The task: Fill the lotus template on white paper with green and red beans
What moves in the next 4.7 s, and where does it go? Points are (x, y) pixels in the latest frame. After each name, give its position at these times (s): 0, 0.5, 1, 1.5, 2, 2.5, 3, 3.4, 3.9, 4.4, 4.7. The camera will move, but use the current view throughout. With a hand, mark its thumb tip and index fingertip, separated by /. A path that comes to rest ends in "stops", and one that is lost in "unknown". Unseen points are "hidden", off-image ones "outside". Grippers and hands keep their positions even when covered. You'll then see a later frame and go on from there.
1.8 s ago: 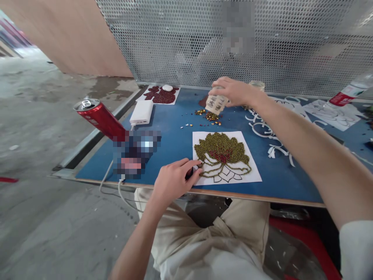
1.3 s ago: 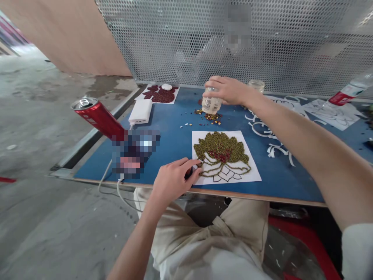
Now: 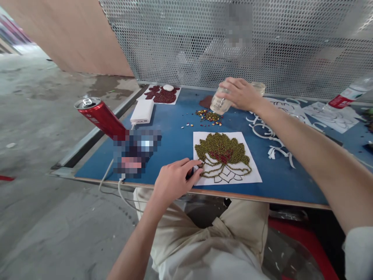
clear ribbed plastic jar: (223, 99) (219, 94) (218, 93) (234, 82) (232, 96) stops
left hand: (200, 169)/(201, 165) (199, 169)/(201, 164) (200, 169)/(201, 165) (201, 169)/(201, 164) (200, 169)/(200, 164) (199, 168)/(200, 163) (198, 168)/(200, 164) (198, 168)/(199, 164) (198, 166)/(198, 164) (200, 157)/(200, 157) (205, 130)/(202, 134)
right hand: (227, 104)/(217, 96) (224, 101)/(212, 95) (223, 103)/(212, 96) (225, 93)/(237, 80) (225, 101)/(238, 87) (219, 113)/(218, 114) (220, 114)/(218, 116) (228, 115)/(226, 116) (242, 133)/(241, 136) (245, 132)/(242, 134) (240, 134)/(239, 135)

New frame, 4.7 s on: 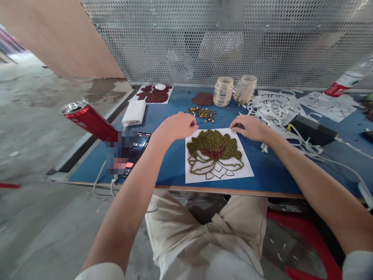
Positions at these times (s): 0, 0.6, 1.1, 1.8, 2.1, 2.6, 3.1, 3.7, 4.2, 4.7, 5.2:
white paper with bean lotus design: (217, 155) (216, 156) (217, 155) (217, 155) (217, 155) (214, 152) (215, 152) (214, 150) (210, 151) (209, 154) (211, 158)
left hand: (195, 128)/(193, 132) (194, 128)/(191, 132) (196, 130)/(192, 134) (197, 130)/(195, 134) (197, 130)/(194, 133) (195, 127)/(193, 130) (194, 127)/(193, 130) (192, 128)/(191, 132) (192, 130)/(190, 133) (197, 130)/(191, 135) (204, 130)/(196, 138)
right hand: (232, 130)/(231, 131) (232, 132)/(232, 134) (230, 132)/(231, 135) (229, 133)/(230, 136) (231, 132)/(232, 133) (237, 128)/(237, 129) (237, 128)/(238, 130) (230, 135)/(232, 137) (214, 160)/(218, 164) (221, 160)/(226, 163) (225, 156)/(229, 157)

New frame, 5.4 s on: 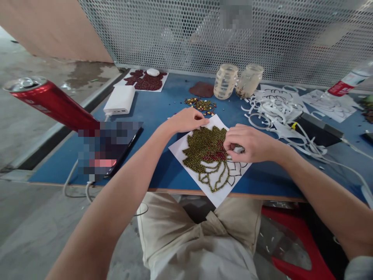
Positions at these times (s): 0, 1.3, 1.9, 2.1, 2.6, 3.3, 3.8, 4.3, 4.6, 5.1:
white paper with bean lotus design: (212, 156) (205, 151) (206, 151) (206, 151) (206, 154) (208, 156) stops
left hand: (209, 122)/(199, 131) (191, 125)/(188, 127) (191, 126)/(189, 127) (190, 126)/(187, 128) (191, 123)/(186, 125) (193, 126)/(193, 125) stops
right hand: (228, 152)/(233, 154) (227, 158)/(230, 160) (231, 141)/(234, 143) (234, 132)/(232, 128) (227, 120)/(224, 120) (212, 111)/(211, 113) (211, 111)/(209, 112) (216, 111)/(215, 112) (233, 139)/(234, 142) (235, 153)/(235, 157)

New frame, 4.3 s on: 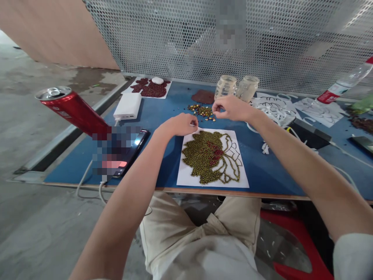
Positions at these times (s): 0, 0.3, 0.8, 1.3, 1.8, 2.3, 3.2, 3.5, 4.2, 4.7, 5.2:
right hand: (217, 117)/(216, 117) (234, 142)/(234, 144) (235, 154)/(236, 158) (233, 156)/(232, 160) (235, 136)/(234, 138) (217, 114)/(215, 115) (234, 144)/(235, 145) (235, 154)/(236, 156) (235, 153)/(235, 156) (228, 122)/(228, 124) (215, 114)/(214, 116)

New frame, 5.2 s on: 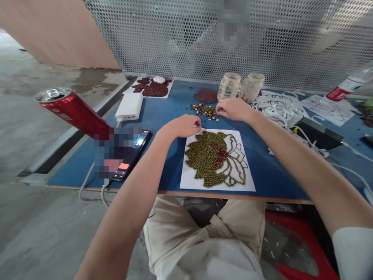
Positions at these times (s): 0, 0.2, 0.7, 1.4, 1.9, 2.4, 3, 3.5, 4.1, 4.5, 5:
right hand: (218, 113)/(218, 115) (220, 114)/(219, 115) (232, 146)/(232, 149) (230, 152)/(231, 156) (230, 149)/(232, 149) (227, 151)/(232, 152) (223, 116)/(222, 116) (221, 113)/(220, 116) (231, 153)/(231, 155) stops

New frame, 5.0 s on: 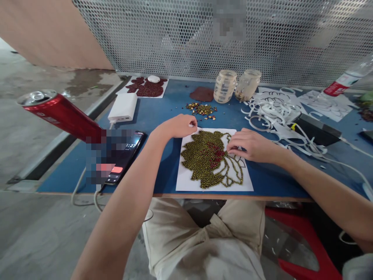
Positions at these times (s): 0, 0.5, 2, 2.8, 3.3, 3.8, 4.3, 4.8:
right hand: (228, 152)/(228, 154) (232, 152)/(229, 155) (211, 113)/(211, 114) (232, 149)/(232, 151) (230, 151)/(230, 154) (228, 150)/(230, 154) (232, 143)/(236, 143) (221, 119)/(220, 120)

